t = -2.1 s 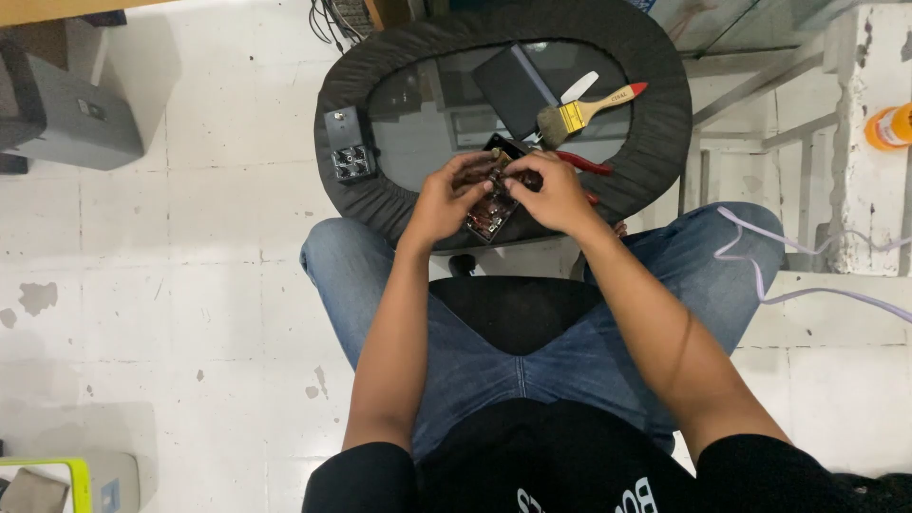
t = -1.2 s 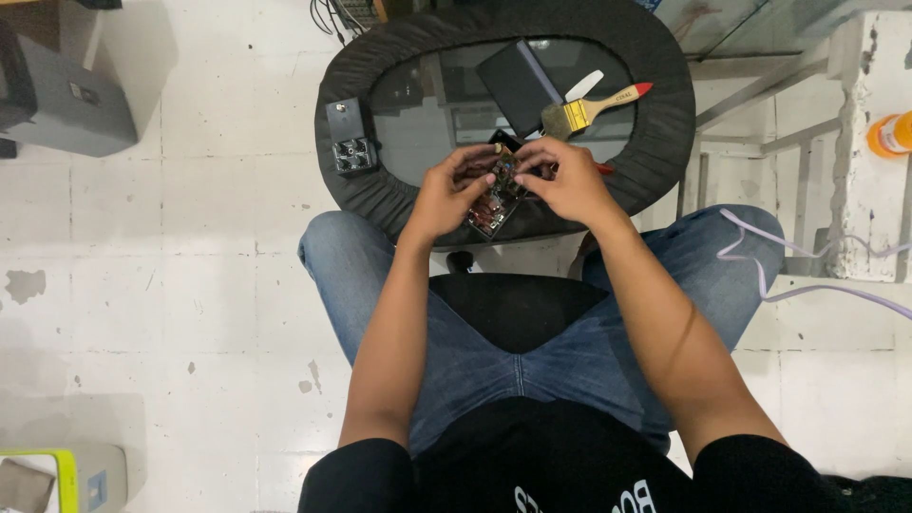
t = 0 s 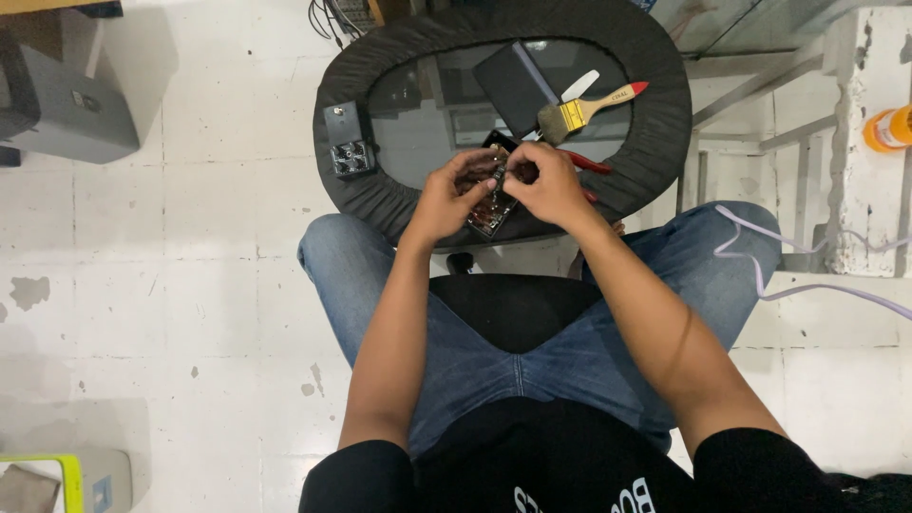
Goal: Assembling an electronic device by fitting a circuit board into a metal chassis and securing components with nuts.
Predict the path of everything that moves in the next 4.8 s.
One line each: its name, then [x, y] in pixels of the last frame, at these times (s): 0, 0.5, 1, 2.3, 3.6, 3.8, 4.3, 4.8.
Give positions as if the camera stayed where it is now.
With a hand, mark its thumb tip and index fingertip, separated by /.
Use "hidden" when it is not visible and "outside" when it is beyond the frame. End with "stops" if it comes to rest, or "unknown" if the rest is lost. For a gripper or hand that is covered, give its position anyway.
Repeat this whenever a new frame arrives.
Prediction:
left hand: [499, 183]/[495, 151] [499, 181]/[493, 149] [496, 190]/[492, 155] [484, 171]/[466, 146] stops
right hand: [501, 180]/[507, 169] [506, 175]/[508, 173] [523, 175]/[528, 172] [501, 189]/[505, 171] [491, 193]/[502, 191] stops

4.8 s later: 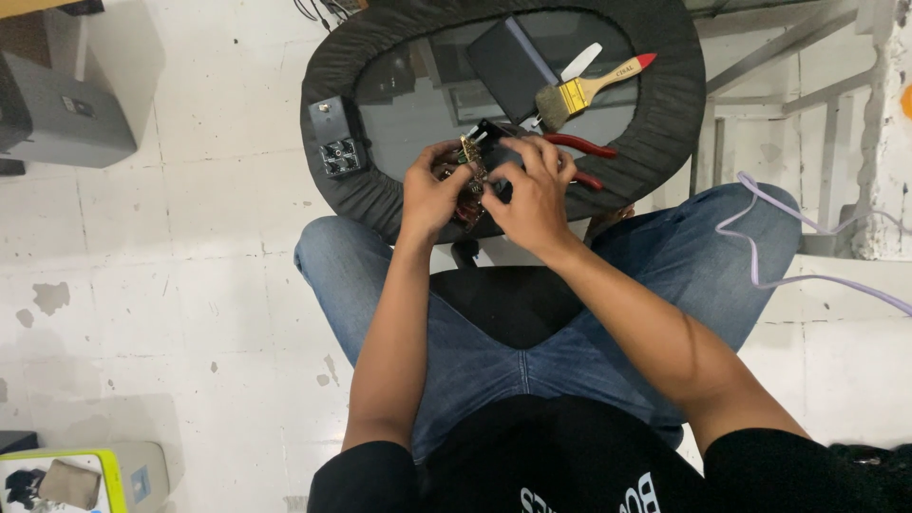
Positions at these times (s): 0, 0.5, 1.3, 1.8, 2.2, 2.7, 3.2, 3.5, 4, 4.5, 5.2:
brown circuit board with potentiometers: [473, 162] [473, 161] [472, 161] [471, 160] [471, 159] [476, 158] [490, 160] stops
left hand: [475, 162]/[456, 142] [472, 160]/[454, 142] [474, 162]/[455, 142] [470, 158]/[452, 140] [473, 157]/[452, 140] [477, 158]/[456, 144] [458, 158]/[454, 138] [451, 163]/[445, 135] [453, 159]/[442, 146] [465, 157]/[462, 148] [460, 155]/[452, 132]
right hand: [487, 187]/[496, 183] [485, 184]/[493, 180] [485, 187]/[493, 183] [484, 186]/[489, 180] [481, 184]/[485, 179] [483, 179]/[487, 167] [510, 167]/[509, 151] [516, 162]/[509, 154] [497, 186]/[507, 155] [506, 158]/[511, 144] [507, 176]/[504, 145]

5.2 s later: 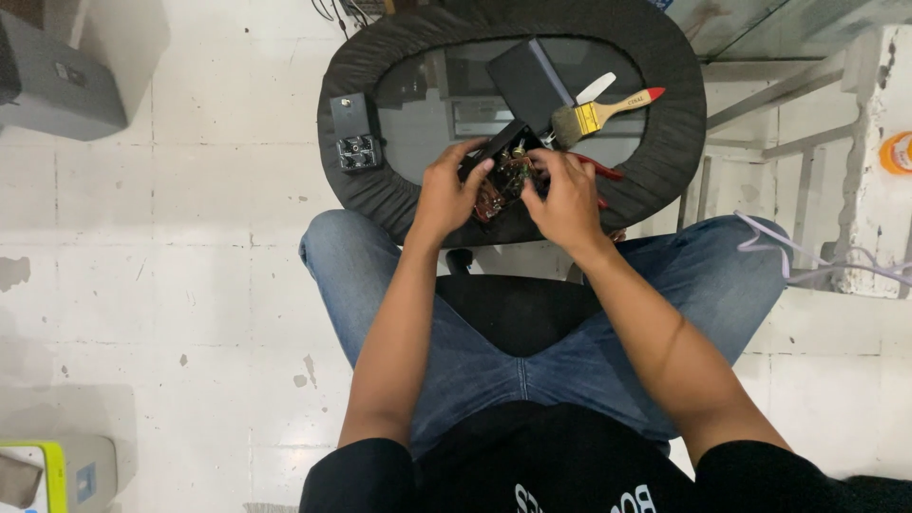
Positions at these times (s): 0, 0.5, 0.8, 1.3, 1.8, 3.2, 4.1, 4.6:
black metal chassis: [504, 174] [505, 169] [508, 169] [511, 174] [511, 185] [510, 178] [524, 163] [533, 186]
brown circuit board with potentiometers: [516, 170] [513, 174] [511, 183] [516, 183] [523, 170] [524, 170] [551, 145] [564, 166]
left hand: [491, 159]/[484, 137] [488, 155]/[487, 129] [488, 159]/[484, 129] [485, 164]/[504, 142] [484, 179]/[500, 161] [475, 182]/[487, 154] [467, 159]/[476, 113] [471, 192]/[477, 148]
right hand: [528, 184]/[530, 154] [525, 187]/[526, 157] [516, 206]/[520, 175] [526, 200]/[531, 178] [533, 185]/[542, 151] [517, 187]/[538, 155] [535, 155]/[539, 122] [541, 175]/[548, 149]

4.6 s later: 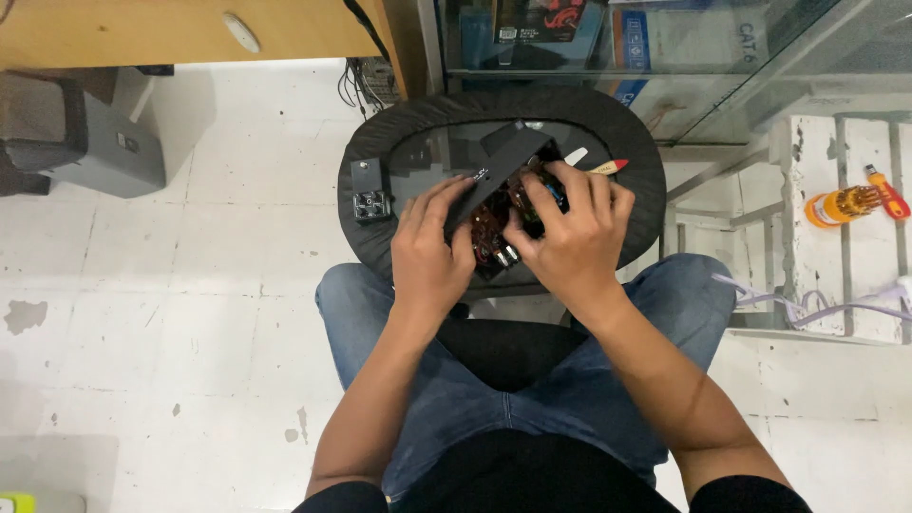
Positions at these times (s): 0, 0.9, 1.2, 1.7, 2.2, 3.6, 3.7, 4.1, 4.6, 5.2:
black metal chassis: [510, 201] [516, 230] [521, 239] [520, 246] [529, 261] [498, 301] [497, 302] [492, 301] [467, 327] [469, 352]
brown circuit board with potentiometers: [536, 194] [537, 212] [551, 219] [554, 239] [564, 244] [507, 278] [506, 278] [509, 278] hidden hidden
left hand: [466, 212]/[470, 176] [478, 242]/[460, 217] [491, 251]/[460, 216] [499, 278]/[463, 249] [481, 290]/[457, 256] [501, 304]/[512, 256] [499, 303]/[514, 262] [498, 297]/[506, 258] [443, 235]/[497, 257] [446, 253]/[481, 236]
right hand: [520, 203]/[523, 179] [567, 238]/[567, 217] [572, 245]/[570, 211] [568, 260]/[581, 211] [608, 265]/[613, 217] [528, 274]/[545, 239] [529, 272]/[546, 239] [529, 277]/[547, 245] [473, 423]/[504, 351] [446, 490]/[493, 384]

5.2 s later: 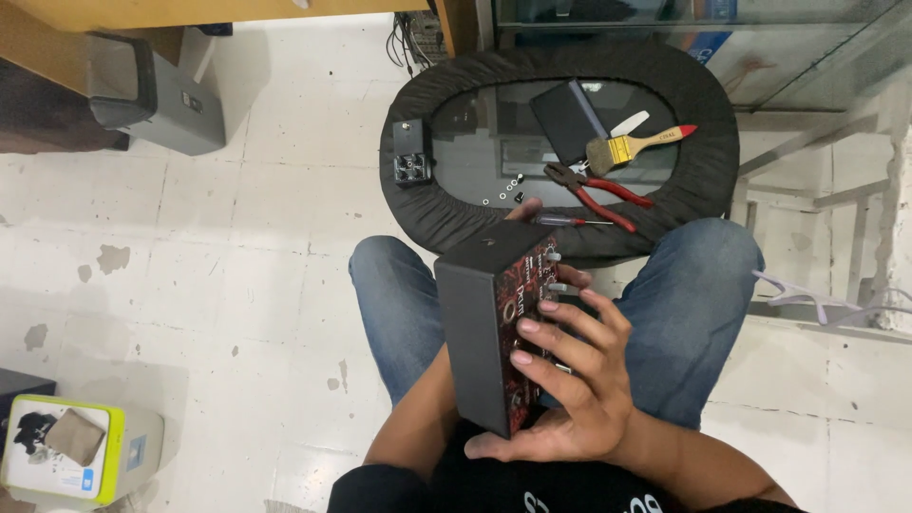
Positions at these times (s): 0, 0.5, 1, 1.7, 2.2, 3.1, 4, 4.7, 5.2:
black metal chassis: [499, 322] [511, 306] [531, 300] [539, 294] [531, 285] [533, 267] [532, 263] [548, 219] [567, 194]
brown circuit board with potentiometers: hidden hidden [511, 271] [551, 264] [539, 268] [537, 260] [535, 247] [556, 194] [579, 173]
left hand: [483, 219]/[522, 203] [538, 284]/[514, 211] [533, 305]/[511, 242] [521, 279]/[479, 205] [502, 247]/[496, 214] [505, 248]/[492, 210] [504, 247]/[491, 205] [525, 177]/[505, 148] [545, 138]/[532, 110]
right hand: [464, 457]/[518, 358] [523, 365]/[564, 294] [582, 282]/[578, 266] [586, 251]/[571, 226] [576, 252]/[560, 230] [529, 264]/[566, 216] [546, 253]/[564, 211] [580, 206]/[596, 189] [612, 194]/[621, 176]

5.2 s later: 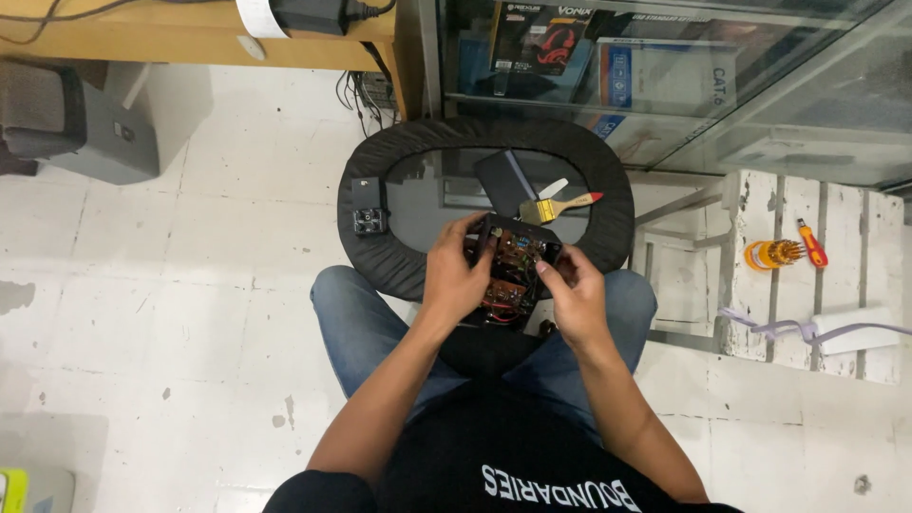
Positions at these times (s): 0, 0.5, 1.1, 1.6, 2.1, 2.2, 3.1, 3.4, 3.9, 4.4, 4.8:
black metal chassis: [507, 271] [503, 273] [499, 277] [502, 262] [507, 271] [508, 273] [472, 276] [437, 289] [430, 314] [416, 311] [423, 315]
brown circuit board with potentiometers: [516, 255] [508, 256] [501, 271] [508, 266] [514, 260] [515, 261] [477, 269] hidden hidden hidden hidden
small metal nut: hidden hidden hidden hidden hidden hidden hidden hidden hidden [466, 249] [492, 256]
left hand: [491, 239]/[480, 214] [477, 253]/[466, 216] [478, 253]/[466, 233] [474, 250]/[466, 222] [493, 246]/[482, 234] [496, 249]/[486, 239] [463, 246]/[466, 248] [431, 246]/[437, 250] [435, 275]/[450, 272] [419, 266]/[437, 260] [422, 270]/[442, 266]
right hand: [541, 265]/[547, 250] [530, 258]/[536, 236] [522, 277]/[537, 246] [525, 280]/[548, 245] [528, 269]/[537, 243] [530, 264]/[539, 242] [507, 295]/[525, 254] [526, 251]/[525, 243] [461, 239]/[458, 233] [465, 254]/[468, 249] [492, 256]/[490, 250]

